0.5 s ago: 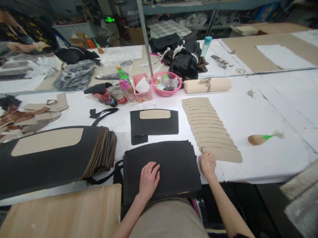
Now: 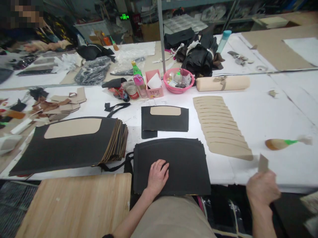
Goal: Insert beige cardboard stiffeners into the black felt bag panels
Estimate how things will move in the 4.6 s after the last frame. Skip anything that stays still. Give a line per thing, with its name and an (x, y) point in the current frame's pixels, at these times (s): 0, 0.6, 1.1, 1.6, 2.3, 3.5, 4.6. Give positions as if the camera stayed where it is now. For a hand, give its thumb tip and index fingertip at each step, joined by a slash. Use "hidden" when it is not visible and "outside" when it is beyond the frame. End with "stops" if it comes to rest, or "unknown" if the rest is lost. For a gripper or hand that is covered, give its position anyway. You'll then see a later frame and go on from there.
beige cardboard stiffener: (263, 165) (216, 149) (177, 160) (172, 160) (171, 158) (168, 157) (168, 156)
left hand: (166, 170)/(169, 165) (166, 175)/(169, 168) (152, 163)/(151, 165) (150, 163)/(148, 165) (149, 162)/(148, 165) (146, 160)/(146, 163) (147, 160)/(146, 164)
right hand: (259, 172)/(263, 168) (233, 164)/(238, 160) (198, 166)/(200, 161) (193, 164)/(194, 160) (191, 160)/(194, 159) (189, 157)/(191, 159) (189, 156)/(191, 158)

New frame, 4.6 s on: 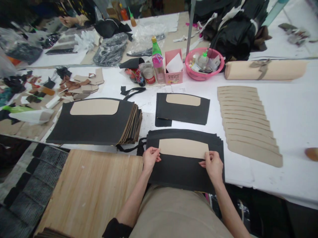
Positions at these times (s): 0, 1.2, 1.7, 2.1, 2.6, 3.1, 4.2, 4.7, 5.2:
black felt bag panel: (185, 161) (185, 161) (185, 161) (185, 161) (185, 162) (187, 156) (187, 107) stops
beige cardboard stiffener: (184, 148) (184, 148) (185, 148) (182, 147) (184, 148) (186, 138) (188, 98) stops
beige cardboard stiffener: (255, 154) (255, 154) (255, 154) (255, 154) (255, 154) (255, 154) (257, 153) (268, 155) hidden
left hand: (161, 148)/(159, 151) (161, 147)/(158, 151) (170, 152)/(175, 144) (161, 151)/(166, 141) (151, 153)/(148, 150) (153, 145)/(150, 142) (173, 153)/(177, 148) (173, 156)/(178, 150) (174, 156)/(177, 151)
right hand: (206, 151)/(207, 154) (206, 151)/(208, 155) (184, 152)/(180, 142) (195, 152)/(195, 141) (219, 164)/(223, 161) (226, 153)/(230, 148) (229, 148)/(235, 149) (266, 161)/(269, 161) unknown

